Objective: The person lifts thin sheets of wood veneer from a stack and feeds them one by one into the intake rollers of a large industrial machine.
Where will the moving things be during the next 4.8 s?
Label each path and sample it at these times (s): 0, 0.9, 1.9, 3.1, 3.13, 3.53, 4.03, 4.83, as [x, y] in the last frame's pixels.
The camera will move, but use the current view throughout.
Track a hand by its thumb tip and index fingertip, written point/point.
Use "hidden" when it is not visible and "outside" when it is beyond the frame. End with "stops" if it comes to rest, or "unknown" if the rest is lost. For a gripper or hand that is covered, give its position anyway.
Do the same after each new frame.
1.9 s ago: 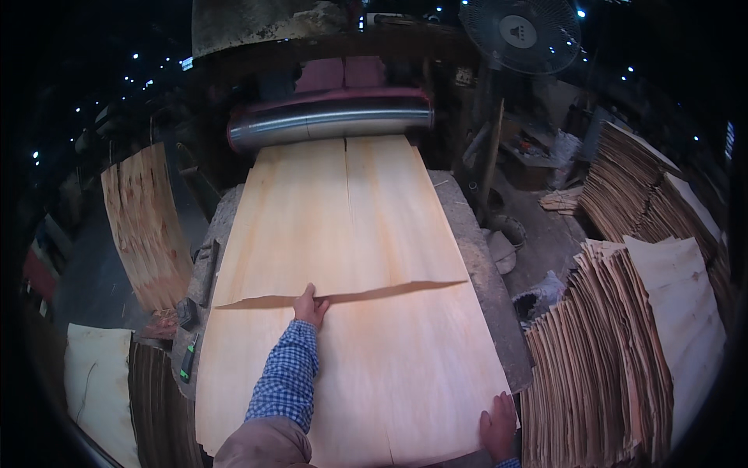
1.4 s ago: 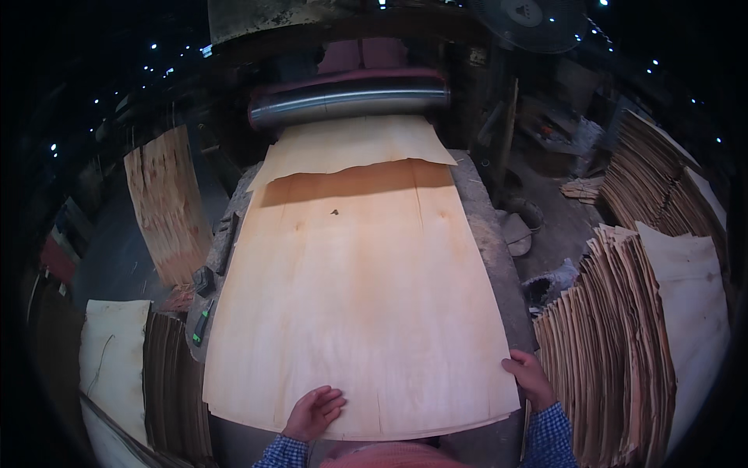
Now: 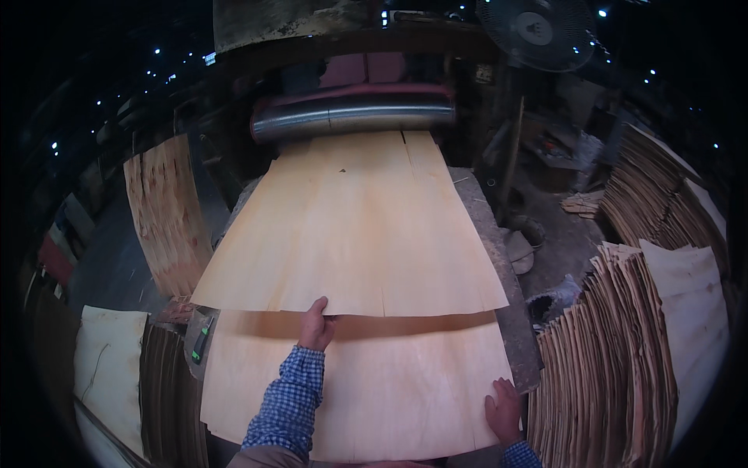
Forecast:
pale wood veneer sheet: [353, 219] [365, 168] hidden hidden hidden hidden hidden hidden
pale wood veneer sheet: [368, 377] [386, 340] [360, 236] [379, 157] [379, 157] [379, 157] hidden hidden
pale wood veneer sheet: hidden hidden [370, 399] [375, 317] [375, 314] [377, 309] [358, 233] [361, 177]
pale wood veneer sheet: hidden hidden hidden hidden hidden hidden [367, 400] [362, 332]
left hand: [322, 298]/[330, 296] [292, 449]/[321, 455] [316, 337]/[316, 325] [275, 436]/[292, 424] [278, 432]/[292, 420] [286, 449]/[284, 426] [288, 321]/[295, 314] [302, 412]/[318, 414]
right hand: [490, 398]/[497, 383] [521, 374]/[502, 362] [530, 324]/[518, 322] [523, 372]/[508, 361] [519, 374]/[505, 364] [533, 375]/[517, 364] [495, 373]/[492, 364] [503, 376]/[494, 368]

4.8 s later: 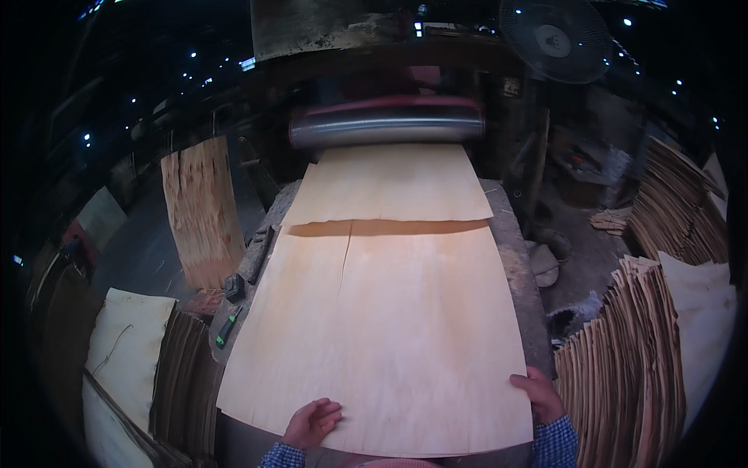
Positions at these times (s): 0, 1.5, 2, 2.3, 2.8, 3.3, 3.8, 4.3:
pale wood veneer sheet: [380, 322] [386, 217] [388, 184] [388, 184] [388, 184] hidden hidden hidden
pale wood veneer sheet: hidden [381, 376] [383, 328] [382, 323] [382, 306] [382, 252] [380, 212] [382, 170]
pale wood veneer sheet: hidden hidden hidden hidden hidden [375, 410] [375, 410] [378, 306]
left hand: [316, 401]/[330, 404] [337, 290]/[344, 289] [336, 382]/[348, 385] [298, 437]/[335, 450] [310, 427]/[325, 421] [315, 350]/[323, 347] [351, 283]/[358, 288] [324, 431]/[344, 441]
right hand: [512, 378]/[505, 371] [496, 393]/[504, 380] [514, 389]/[514, 383] [515, 372]/[498, 357] [519, 386]/[506, 377] [530, 344]/[514, 339] [500, 409]/[510, 398] [503, 375]/[491, 366]

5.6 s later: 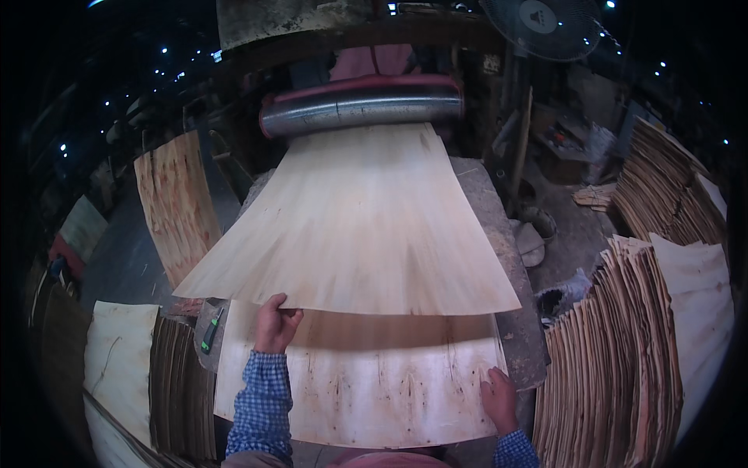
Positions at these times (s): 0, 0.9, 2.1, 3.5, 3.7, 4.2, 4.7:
pale wood veneer sheet: [356, 216] [358, 156] hidden hidden hidden hidden hidden
knotty wood veneer sheet: [365, 374] [360, 303] [376, 256] [365, 146] [365, 146] hidden hidden
knotty wood veneer sheet: hidden hidden [377, 426] [364, 301] [359, 295] [360, 250] [354, 204]
left hand: [283, 294]/[288, 292] [309, 440]/[331, 449] [307, 394]/[318, 398] [282, 416]/[299, 403] [305, 427]/[312, 414] [296, 371]/[307, 362] [320, 280]/[329, 280]
right hand: [486, 385]/[492, 372] [490, 355]/[476, 346] [514, 327]/[501, 324] [511, 367]/[497, 358] [512, 368]/[499, 358] [527, 347]/[514, 344] [492, 400]/[501, 387]

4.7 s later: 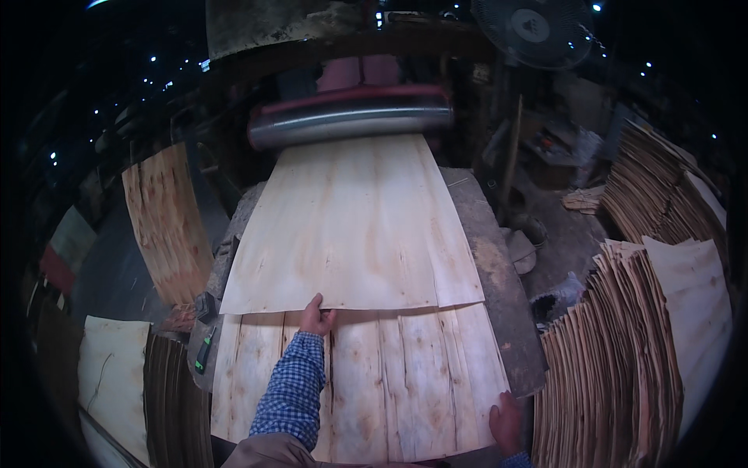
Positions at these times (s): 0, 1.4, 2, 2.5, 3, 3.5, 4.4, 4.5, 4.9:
knotty wood veneer sheet: [353, 220] [369, 155] hidden hidden hidden hidden hidden hidden hidden
cracked striped veneer sheet: [365, 377] [341, 302] [353, 293] [354, 293] [354, 292] [347, 288] [338, 285] [343, 284] [337, 285]
left hand: [318, 296]/[327, 296] [300, 449]/[309, 449] [273, 423]/[287, 413] [287, 430]/[300, 420] [282, 424]/[296, 413] [290, 421]/[304, 411] [294, 416]/[305, 410] stops
right hand: [494, 409]/[502, 397] [453, 402]/[449, 399] [479, 375]/[473, 374] [478, 382]/[475, 381] [487, 391]/[488, 390] [477, 387]/[477, 384] [476, 378]/[478, 379] [475, 379]/[479, 381] [467, 388]/[471, 384]

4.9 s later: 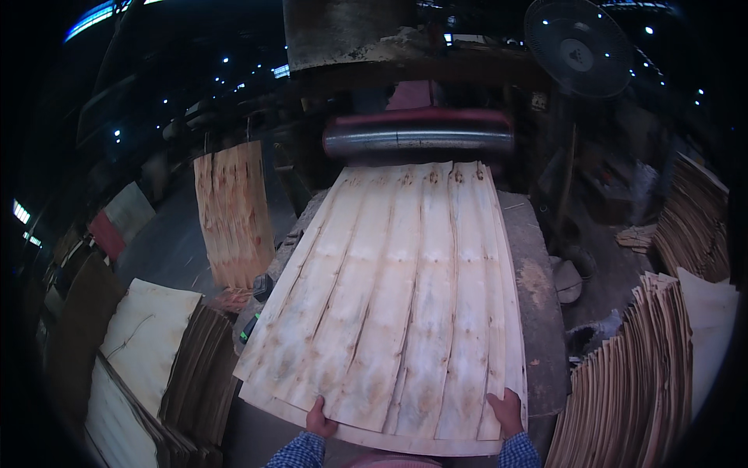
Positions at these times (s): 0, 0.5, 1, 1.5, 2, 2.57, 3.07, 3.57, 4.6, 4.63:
cracked striped veneer sheet: [388, 285] [397, 282] [396, 280] [398, 280] [399, 280] [397, 280] [397, 279] stops

